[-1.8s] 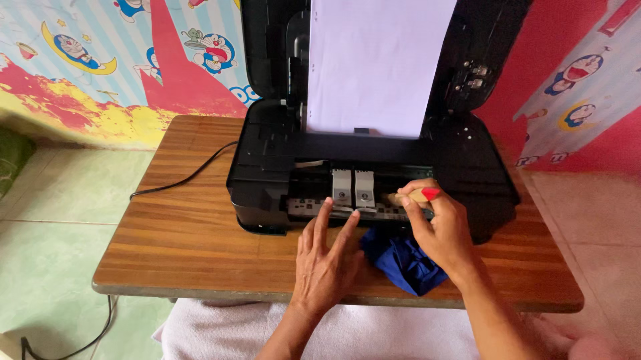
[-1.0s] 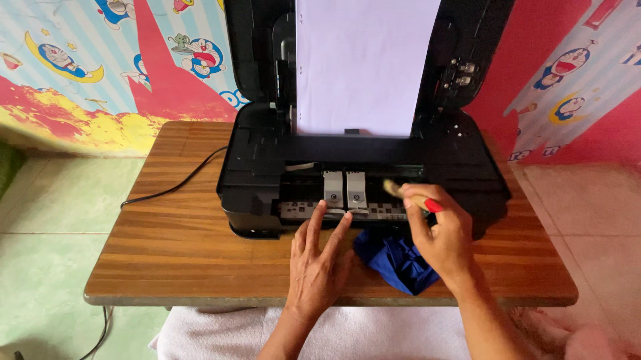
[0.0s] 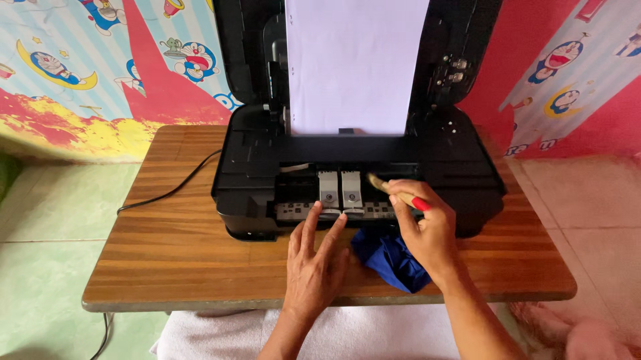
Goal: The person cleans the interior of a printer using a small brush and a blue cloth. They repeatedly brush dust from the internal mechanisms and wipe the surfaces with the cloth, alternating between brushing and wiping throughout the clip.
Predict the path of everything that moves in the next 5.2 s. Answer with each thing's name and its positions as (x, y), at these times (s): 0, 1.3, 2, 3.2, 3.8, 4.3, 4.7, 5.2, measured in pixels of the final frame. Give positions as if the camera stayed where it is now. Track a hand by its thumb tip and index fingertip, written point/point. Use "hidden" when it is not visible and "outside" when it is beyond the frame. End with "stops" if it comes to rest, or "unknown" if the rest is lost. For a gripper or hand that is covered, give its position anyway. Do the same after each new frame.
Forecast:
small wooden brush with red tip: (398, 192) (372, 188) (369, 181) (310, 185) (309, 189) (337, 189) (408, 207) (493, 190)
left hand: (344, 251)/(343, 217) (343, 250)/(341, 217) (341, 251)/(341, 217) (331, 247)/(322, 215) (328, 246)/(322, 219) (328, 244)/(323, 223) (329, 244)/(326, 224) (361, 253)/(366, 238)
right hand: (396, 194)/(395, 190) (368, 194)/(367, 183) (364, 188)/(364, 180) (306, 191)/(303, 185) (306, 193)/(305, 186) (337, 193)/(335, 187) (404, 205)/(407, 202) (487, 190)/(493, 183)

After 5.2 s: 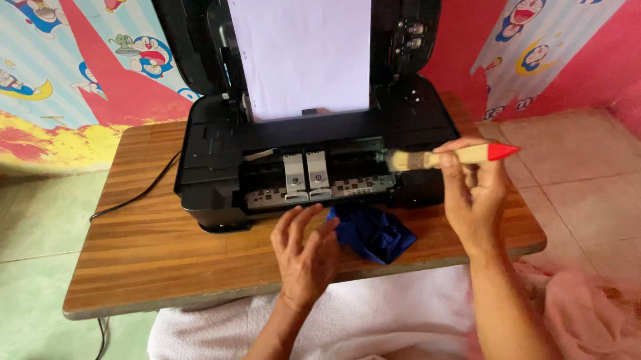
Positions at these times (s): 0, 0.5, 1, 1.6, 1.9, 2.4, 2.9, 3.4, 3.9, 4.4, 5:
small wooden brush with red tip: (453, 156) (453, 165) (474, 153) (454, 139) (442, 142) (461, 136) (439, 128) (448, 92) (429, 83) (411, 71) (427, 75)
left hand: (332, 233)/(334, 218) (397, 211)/(409, 179) (392, 215)/(404, 182) (392, 216)/(404, 182) (392, 216)/(404, 182) (391, 217)/(403, 183) (392, 218)/(403, 184) (391, 217)/(403, 186) (390, 216)/(402, 185) stops
right hand: (447, 157)/(452, 149) (449, 163)/(458, 160) (461, 153)/(472, 146) (446, 141)/(454, 138) (438, 143)/(447, 141) (450, 135)/(460, 132) (437, 126)/(446, 121) (440, 90)/(446, 89) (425, 78)/(430, 81) (409, 66)/(413, 65) (420, 71)/(428, 72)

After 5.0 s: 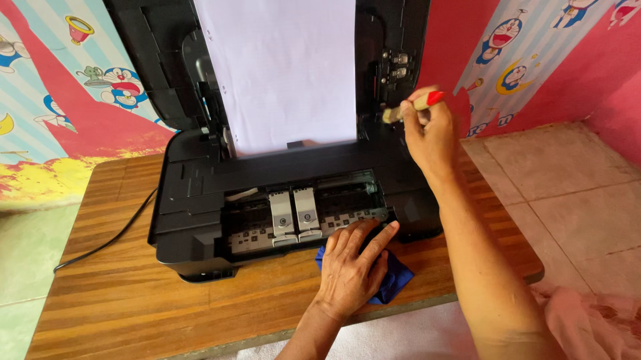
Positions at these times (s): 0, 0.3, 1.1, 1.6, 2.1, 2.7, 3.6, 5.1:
small wooden brush with red tip: (413, 107) (415, 107) (428, 103) (415, 116) (454, 164) (461, 201) (455, 242) (441, 256)
left hand: (384, 252)/(396, 222) (384, 253)/(395, 223) (419, 213)/(389, 166) (415, 210)/(391, 167) (404, 244)/(398, 205) (386, 275)/(383, 237) (387, 274)/(383, 237) (385, 274)/(380, 249)
right hand: (406, 103)/(413, 104) (410, 103)/(420, 103) (426, 99)/(428, 97) (414, 112)/(415, 112) (450, 160)/(454, 160) (457, 197)/(457, 193) (449, 240)/(449, 235) (438, 259)/(435, 253)

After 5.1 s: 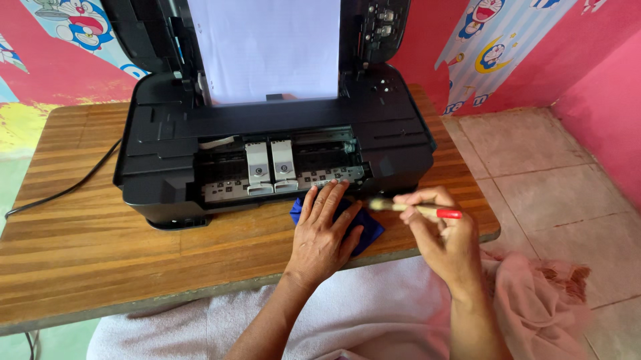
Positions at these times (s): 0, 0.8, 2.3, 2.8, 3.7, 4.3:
small wooden brush with red tip: (415, 208) (394, 213) (340, 224) (335, 225) (327, 226) (327, 226)
blue cloth: (354, 226) (339, 222) (272, 240) (327, 237) (357, 112) (380, 83)
left hand: (361, 227)/(358, 204) (342, 248)/(339, 221) (243, 226)/(270, 226) (302, 203)/(308, 208) (314, 150)/(289, 119) (327, 155)/(302, 119)
right hand: (412, 211)/(410, 205) (383, 216)/(387, 209) (346, 227)/(346, 212) (323, 241)/(322, 200) (362, 122)/(360, 100) (375, 93)/(383, 73)

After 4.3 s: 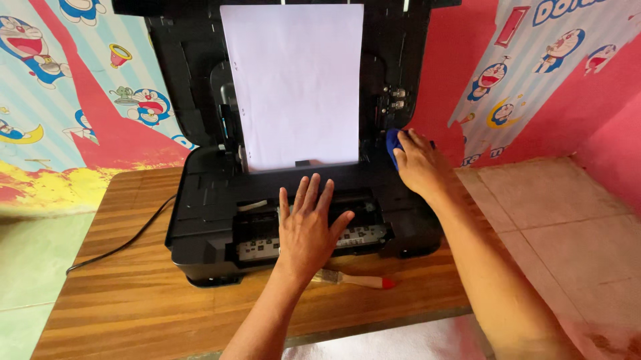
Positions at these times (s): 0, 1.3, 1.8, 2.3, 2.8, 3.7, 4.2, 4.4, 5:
blue cloth: (399, 145) (344, 170) (264, 181) (184, 159) (169, 180) (164, 232) (170, 260) (156, 258) (223, 269)
left hand: (351, 213)/(328, 181) (350, 215)/(326, 180) (214, 217)/(179, 197) (169, 240)/(136, 214) (155, 252)/(148, 219) (150, 254)/(155, 221) (133, 266)/(158, 222) (126, 265)/(163, 223) (140, 255)/(166, 222)
right hand: (394, 154)/(401, 136) (351, 187)/(348, 168) (271, 196)/(263, 177) (188, 174)/(179, 156) (184, 195)/(171, 176) (182, 252)/(160, 230) (190, 278)/(163, 259) (181, 278)/(152, 264) (217, 299)/(204, 293)

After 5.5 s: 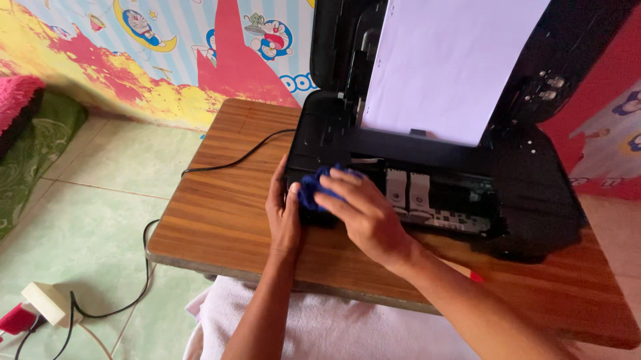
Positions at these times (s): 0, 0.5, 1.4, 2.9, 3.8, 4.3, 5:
blue cloth: (320, 188) (304, 161) (337, 133) (464, 138) (481, 151) (528, 156) (519, 174)
left hand: (297, 182)/(287, 157) (299, 181)/(287, 158) (342, 200)/(339, 181) (348, 201)/(353, 188) (396, 228)/(403, 205) stops
right hand: (334, 208)/(320, 198) (324, 169)/(312, 156) (342, 149)/(332, 133) (456, 152)/(450, 138) (481, 160)/(474, 144) (518, 166)/(516, 149) (506, 197)/(511, 174)

